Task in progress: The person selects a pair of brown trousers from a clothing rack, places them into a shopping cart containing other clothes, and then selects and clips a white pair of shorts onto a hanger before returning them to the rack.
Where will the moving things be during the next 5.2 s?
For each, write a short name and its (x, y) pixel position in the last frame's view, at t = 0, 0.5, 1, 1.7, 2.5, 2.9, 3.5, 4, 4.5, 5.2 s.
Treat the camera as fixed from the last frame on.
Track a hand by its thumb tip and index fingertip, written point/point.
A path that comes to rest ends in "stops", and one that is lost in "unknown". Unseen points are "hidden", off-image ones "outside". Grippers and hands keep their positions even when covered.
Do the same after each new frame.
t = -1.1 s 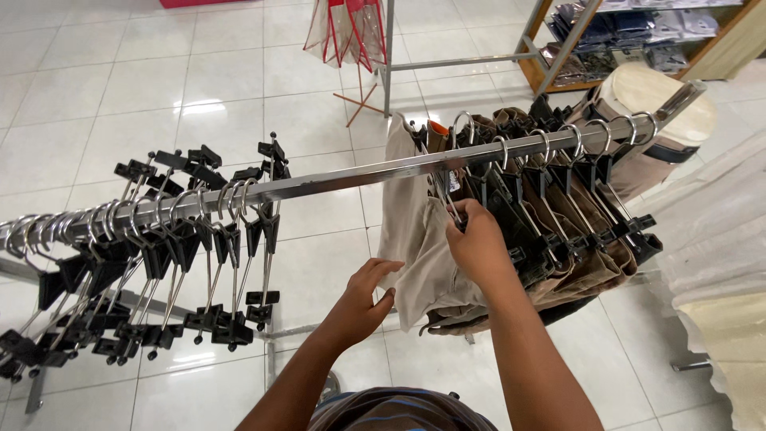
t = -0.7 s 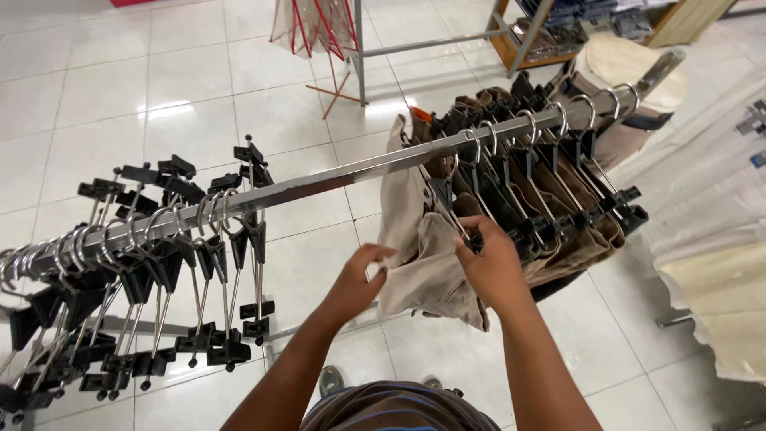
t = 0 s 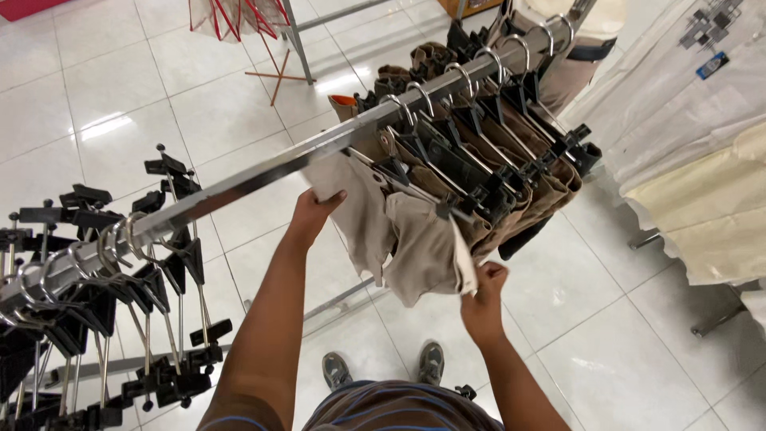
light beige trousers on a clip hanger: (395, 233) (394, 237) (410, 251) (410, 254) (420, 261) (411, 265) (407, 270) (416, 291) (425, 257) (420, 277)
left hand: (345, 193)/(334, 181) (349, 289)/(346, 280) (359, 343)/(340, 326) (319, 409)/(317, 404) (269, 414)/(275, 421) (232, 402)/(240, 412) (366, 406)/(340, 389) (391, 380)/(393, 381) (350, 384)/(355, 393) (429, 247)/(422, 231)
right hand: (464, 275)/(475, 268) (455, 282)/(457, 269) (480, 319)/(491, 307) (520, 398)/(526, 397) (567, 421)/(569, 425) (591, 410)/(590, 413) (446, 399)/(445, 383) (477, 387)/(473, 385) (498, 392)/(511, 380) (496, 261)/(491, 232)

